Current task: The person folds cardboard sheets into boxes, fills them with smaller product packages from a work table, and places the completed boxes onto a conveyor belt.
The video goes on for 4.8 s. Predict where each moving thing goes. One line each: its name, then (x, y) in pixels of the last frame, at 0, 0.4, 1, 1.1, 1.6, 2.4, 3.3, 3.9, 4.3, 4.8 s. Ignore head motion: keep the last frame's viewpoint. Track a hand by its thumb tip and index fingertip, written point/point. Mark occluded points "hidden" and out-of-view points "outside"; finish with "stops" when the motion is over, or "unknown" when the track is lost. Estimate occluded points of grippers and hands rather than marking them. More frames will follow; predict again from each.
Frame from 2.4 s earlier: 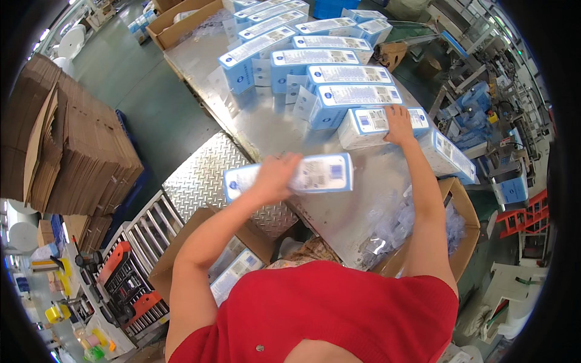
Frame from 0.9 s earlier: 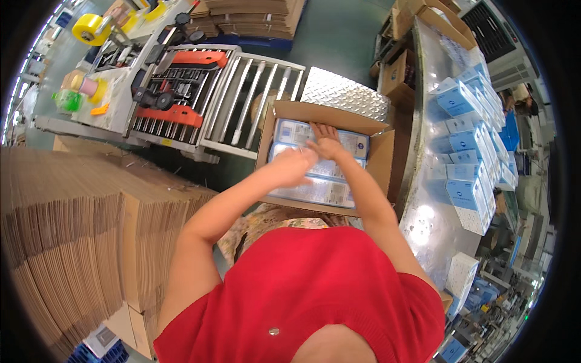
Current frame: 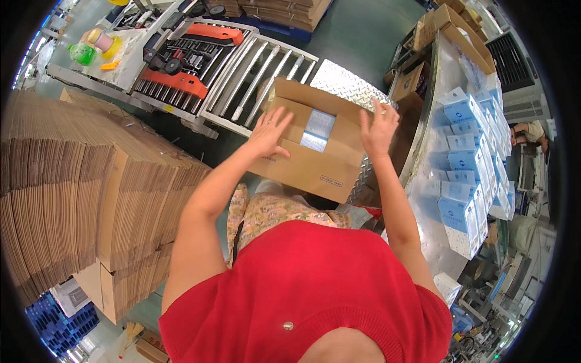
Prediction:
brown cardboard box: (313, 145) (314, 148) (260, 60) (247, 56) (210, 45) (158, 47) (158, 47) hidden hidden hidden
brown cardboard box: hidden hidden hidden hidden hidden hidden hidden (338, 119) (346, 110) (299, 106)
left hand: (285, 158)/(288, 121) (289, 132)/(276, 109) (247, 40)/(240, 26) (243, 40)/(239, 26) (247, 41)/(243, 27) unknown
right hand: (358, 117)/(367, 109) (352, 158)/(365, 153) (285, 69)/(313, 58) (273, 60)/(300, 47) (260, 40)/(267, 33) (331, 108)/(329, 108) unknown

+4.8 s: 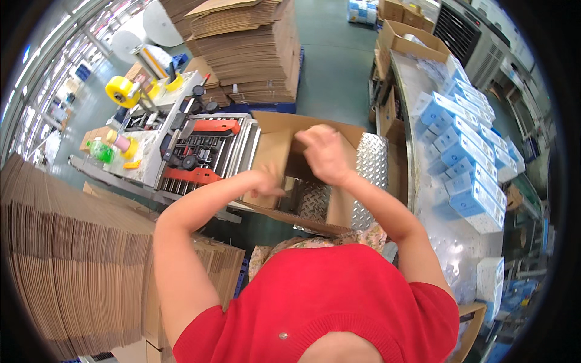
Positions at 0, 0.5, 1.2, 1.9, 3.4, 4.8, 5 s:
brown cardboard box: (304, 172) (295, 173) (350, 191) (333, 217) stops
blue and white package: (478, 205) (478, 205) (478, 205) (478, 205) (435, 195) (318, 231) (318, 235)
blue and white package: (474, 180) (474, 180) (474, 180) (474, 180) (481, 189) (316, 181) (333, 206)
left hand: (283, 194)/(272, 160) (294, 180)/(286, 170) (283, 197)/(281, 199) (267, 182)/(256, 157) (437, 207)/(450, 193) (325, 242)/(329, 232) (330, 251)/(337, 241)
right hand: (309, 152)/(304, 133) (304, 118)/(300, 105) (406, 178)/(407, 181) (343, 186)/(367, 164) (478, 199)/(482, 181) (343, 194)/(350, 167) (326, 207)/(324, 186)

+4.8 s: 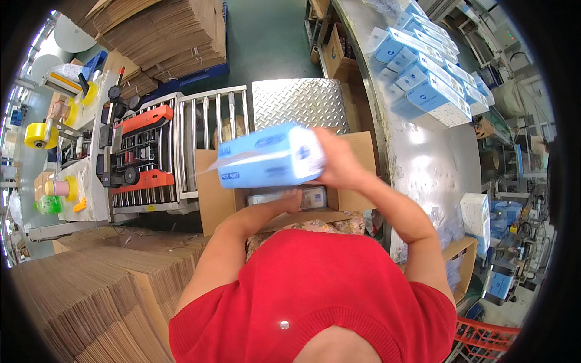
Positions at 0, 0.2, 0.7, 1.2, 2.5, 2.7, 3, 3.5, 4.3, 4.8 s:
blue and white package: (287, 198) (288, 201) (307, 193) (307, 193) hidden hidden hidden hidden hidden hidden
blue and white package: (271, 156) (296, 168) (306, 170) (305, 176) stops
blue and white package: (439, 100) (439, 100) (439, 100) (401, 105) (306, 199) stops
blue and white package: (428, 77) (428, 77) (428, 77) (428, 77) (403, 90) (385, 105) (317, 155) (298, 157) (317, 152) (317, 152)
left hand: (297, 207)/(299, 195) (306, 215)/(310, 202) (328, 177)/(330, 164) (405, 111)/(414, 82) (321, 186)/(319, 181) (306, 162)/(301, 150) (303, 187)/(301, 165) (280, 186)/(274, 164) (302, 161)/(302, 148) (345, 100)/(347, 91)
right hand: (306, 170)/(308, 137) (289, 175)/(280, 154) (412, 100)/(411, 89) (403, 86)/(405, 65) (440, 99)/(421, 85) (393, 128)/(398, 108) (312, 163)/(306, 143) (312, 172)/(309, 163) (449, 188)/(447, 186) (388, 124)/(386, 119)

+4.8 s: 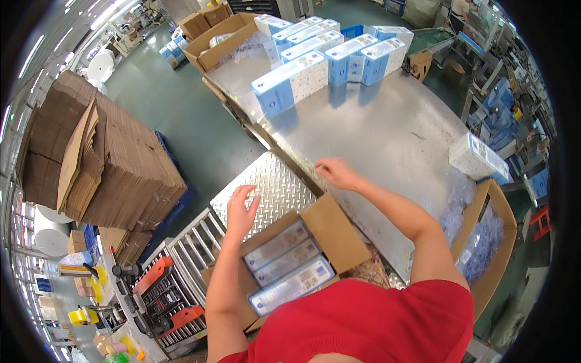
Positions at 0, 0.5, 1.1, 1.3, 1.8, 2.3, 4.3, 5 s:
brown cardboard box: (286, 263) (286, 263) (286, 263) (286, 263) (286, 263) (286, 263) (265, 273) (236, 272)
blue and white package: (290, 83) (294, 83) (308, 118) (308, 121) (315, 134) (250, 201) (283, 254) hidden
blue and white package: (382, 60) (382, 60) (366, 60) (335, 86) (345, 96) (378, 120) (260, 251) hidden
left hand: (258, 197)/(255, 188) (276, 100)/(255, 77) (278, 150)/(278, 118) (280, 151)/(279, 118) (300, 141)/(308, 121) (237, 244)/(215, 215) (265, 284)/(235, 268) (231, 259)/(218, 251)
right hand: (318, 174)/(316, 168) (351, 164)/(350, 157) (350, 74)/(343, 58) (327, 102)/(319, 81) (348, 109)/(350, 86) (401, 122)/(380, 109) (273, 216)/(267, 204) (283, 228)/(287, 206)

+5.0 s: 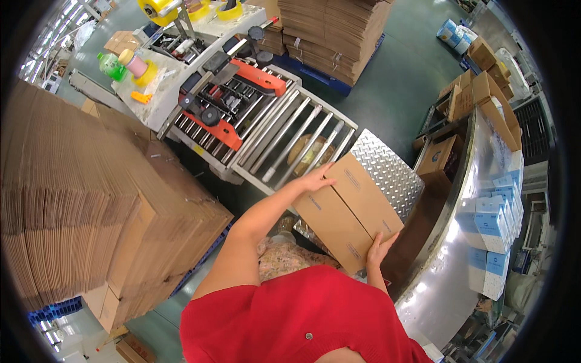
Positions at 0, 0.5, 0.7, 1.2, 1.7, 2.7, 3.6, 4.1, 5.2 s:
brown cardboard box: (348, 211) (283, 109) (259, 94) (210, 101) (210, 101) (210, 101) hidden hidden hidden
brown cardboard box: hidden hidden hidden hidden hidden hidden (380, 228) (397, 218) (361, 227)
left hand: (334, 182)/(333, 162) (289, 101)/(285, 82) (287, 96)/(282, 80) (257, 108)/(250, 83) unknown
right hand: (379, 233)/(398, 230) (330, 137)/(355, 133) (307, 112)/(332, 108) (324, 128)/(325, 125) (357, 168)/(353, 168) unknown

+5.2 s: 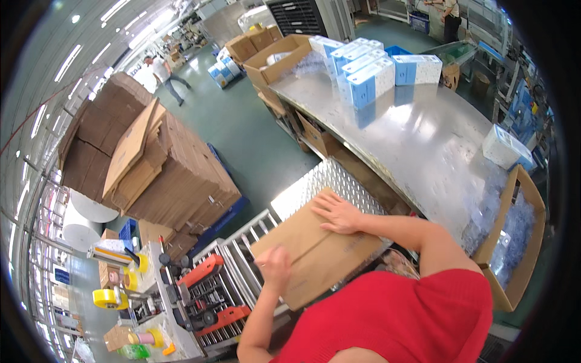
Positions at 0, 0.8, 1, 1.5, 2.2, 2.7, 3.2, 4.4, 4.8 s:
brown cardboard box: (318, 250) (301, 240) (301, 243) (322, 243) (346, 244) stops
blue and white package: (371, 83) (371, 83) (371, 83) (371, 83) (370, 82) (361, 102) (365, 112) (358, 254) (362, 264)
blue and white package: (416, 70) (416, 70) (416, 70) (416, 70) (416, 70) (416, 70) (414, 76) (377, 107) (349, 229)
left hand: (281, 255)/(279, 249) (257, 280)/(250, 260) (296, 256)/(279, 240) (266, 286)/(264, 281) (290, 265)/(262, 253) (362, 128)/(348, 98) (374, 125)/(365, 103) (369, 261)/(361, 243) (375, 270)/(364, 254)
right hand: (323, 226)/(317, 205) (372, 183)/(362, 193) (356, 197)/(362, 187) (374, 202)/(368, 194) (375, 87)/(366, 80) (349, 109)/(334, 94) (407, 83)/(402, 71) (391, 108)/(377, 104) (351, 236)/(328, 238)

